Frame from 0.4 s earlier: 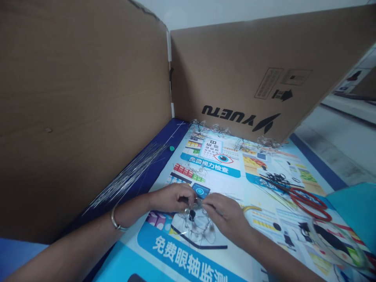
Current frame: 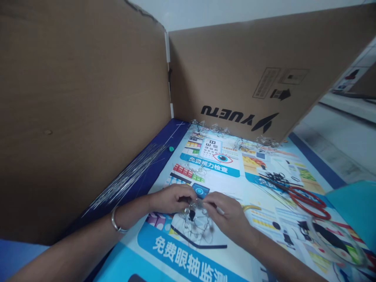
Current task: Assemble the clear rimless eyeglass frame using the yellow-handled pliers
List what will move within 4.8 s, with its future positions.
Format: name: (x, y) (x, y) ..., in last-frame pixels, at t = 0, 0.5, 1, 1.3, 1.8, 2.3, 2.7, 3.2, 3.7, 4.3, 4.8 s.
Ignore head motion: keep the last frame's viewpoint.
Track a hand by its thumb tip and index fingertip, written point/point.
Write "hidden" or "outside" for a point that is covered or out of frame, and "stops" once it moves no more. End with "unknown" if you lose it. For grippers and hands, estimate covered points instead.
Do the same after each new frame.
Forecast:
clear beaded wire frame: (197, 220) (198, 220) (199, 221) (197, 220) (197, 221) (197, 221) (200, 222) (200, 223) (201, 223) (198, 226) (199, 228)
left hand: (191, 207)/(197, 207) (194, 208)/(198, 208) (194, 206)/(194, 212) (192, 206)/(193, 209) (195, 207)/(199, 208) (186, 205)/(198, 211) (180, 215)/(203, 214) (190, 227)/(198, 217) (191, 220)/(197, 218) (193, 213)/(192, 218) (194, 215)/(192, 220)
right hand: (206, 204)/(203, 206) (207, 205)/(201, 207) (208, 207)/(202, 210) (211, 205)/(204, 207) (210, 205)/(204, 208) (209, 205)/(204, 209) (209, 206)/(205, 212) (210, 206)/(205, 211) (210, 205)/(206, 211) (207, 211)/(201, 216) (208, 208)/(206, 214)

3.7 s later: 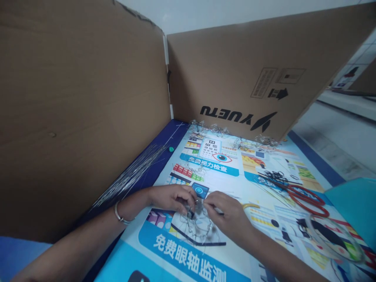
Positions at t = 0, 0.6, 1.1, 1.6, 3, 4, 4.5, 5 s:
clear beaded wire frame: (200, 221) (197, 224) (198, 225) (198, 224) (198, 223) (200, 226) (202, 228) (202, 232)
left hand: (190, 217)/(196, 216) (192, 211)/(191, 217) (193, 213)/(192, 218) (192, 210)/(192, 214) (195, 204)/(198, 204) (199, 204)/(202, 207) (202, 206)/(202, 212) (205, 211)/(206, 216)
right hand: (209, 203)/(204, 209) (205, 209)/(200, 214) (206, 206)/(205, 212) (207, 207)/(203, 212) (206, 205)/(202, 209) (207, 205)/(207, 207) (209, 208)/(209, 209) (215, 218)/(207, 214)

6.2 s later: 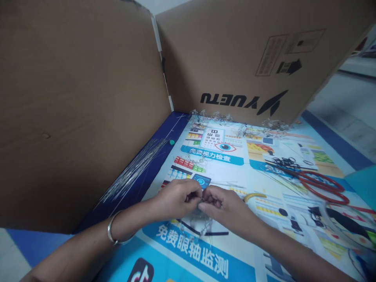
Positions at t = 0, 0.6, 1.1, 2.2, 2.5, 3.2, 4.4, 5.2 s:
clear beaded wire frame: (194, 224) (199, 217) (200, 215) (207, 216) (205, 215) (205, 214) (204, 217) (204, 220)
left hand: (196, 198)/(199, 201) (185, 204)/(200, 194) (188, 230)/(207, 200) (196, 226)/(202, 203) (197, 224)/(207, 197) (194, 221)/(204, 197) (190, 220)/(201, 204) (198, 210)/(199, 207)
right hand: (204, 205)/(205, 207) (208, 195)/(202, 195) (209, 191)/(206, 193) (211, 197)/(208, 203) (211, 195)/(209, 201) (211, 195)/(209, 199) (211, 199)/(207, 203) (208, 201)/(206, 204)

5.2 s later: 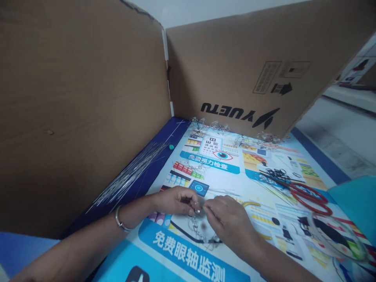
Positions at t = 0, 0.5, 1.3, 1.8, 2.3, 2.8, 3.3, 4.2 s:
yellow-handled pliers: (249, 204) (249, 204) (249, 204) (249, 204) (249, 204) (249, 204) (249, 204) (239, 214)
left hand: (198, 216)/(198, 213) (198, 217)/(195, 215) (199, 217)/(197, 214) (197, 218)/(198, 213) (196, 214)/(197, 214) (197, 201)/(196, 213) (200, 215)/(199, 207) (198, 205)/(198, 208)
right hand: (208, 207)/(205, 211) (208, 208)/(205, 214) (207, 207)/(203, 213) (205, 204)/(202, 204) (206, 203)/(202, 204) (206, 204)/(200, 205) (205, 204)/(201, 207) (246, 223)/(235, 204)

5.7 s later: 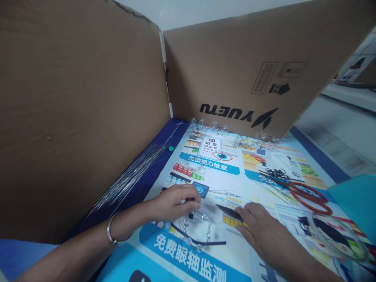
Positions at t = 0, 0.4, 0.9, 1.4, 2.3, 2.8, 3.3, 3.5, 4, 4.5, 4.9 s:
clear beaded wire frame: (196, 227) (195, 227) (196, 228) (197, 229) (198, 230) (197, 231) (196, 233) (196, 235) (190, 243) (185, 248) (186, 246)
yellow-handled pliers: (238, 216) (223, 224) (220, 219) (220, 217) (217, 216) (216, 216) (216, 217) (216, 217) (213, 224) (212, 227) (215, 220)
left hand: (199, 204)/(198, 209) (200, 203)/(197, 208) (201, 210)/(198, 213) (199, 209)/(201, 212) (198, 208)/(198, 214) (199, 209)/(198, 214) (198, 208)/(198, 213) (198, 208)/(198, 214) (193, 214)/(194, 218) (192, 214)/(193, 215) (190, 213)/(192, 213)
right hand: (241, 222)/(236, 213) (225, 230)/(222, 220) (219, 224)/(219, 216) (220, 222)/(219, 212) (224, 221)/(216, 209) (225, 220)/(214, 209) (222, 221)/(214, 209) (222, 220)/(214, 210) (226, 225)/(213, 215) (220, 231)/(212, 220) (216, 227)/(215, 217)

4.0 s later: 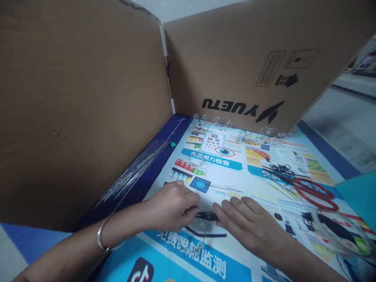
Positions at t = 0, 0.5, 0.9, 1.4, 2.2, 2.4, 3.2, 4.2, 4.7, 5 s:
clear beaded wire frame: (190, 234) (186, 239) (187, 237) (189, 240) stops
right hand: (227, 219)/(214, 208) (220, 224)/(212, 213) (217, 220)/(216, 210) (221, 225)/(217, 217) (223, 223)/(216, 217) (222, 221)/(215, 216) (217, 224)/(216, 218) stops

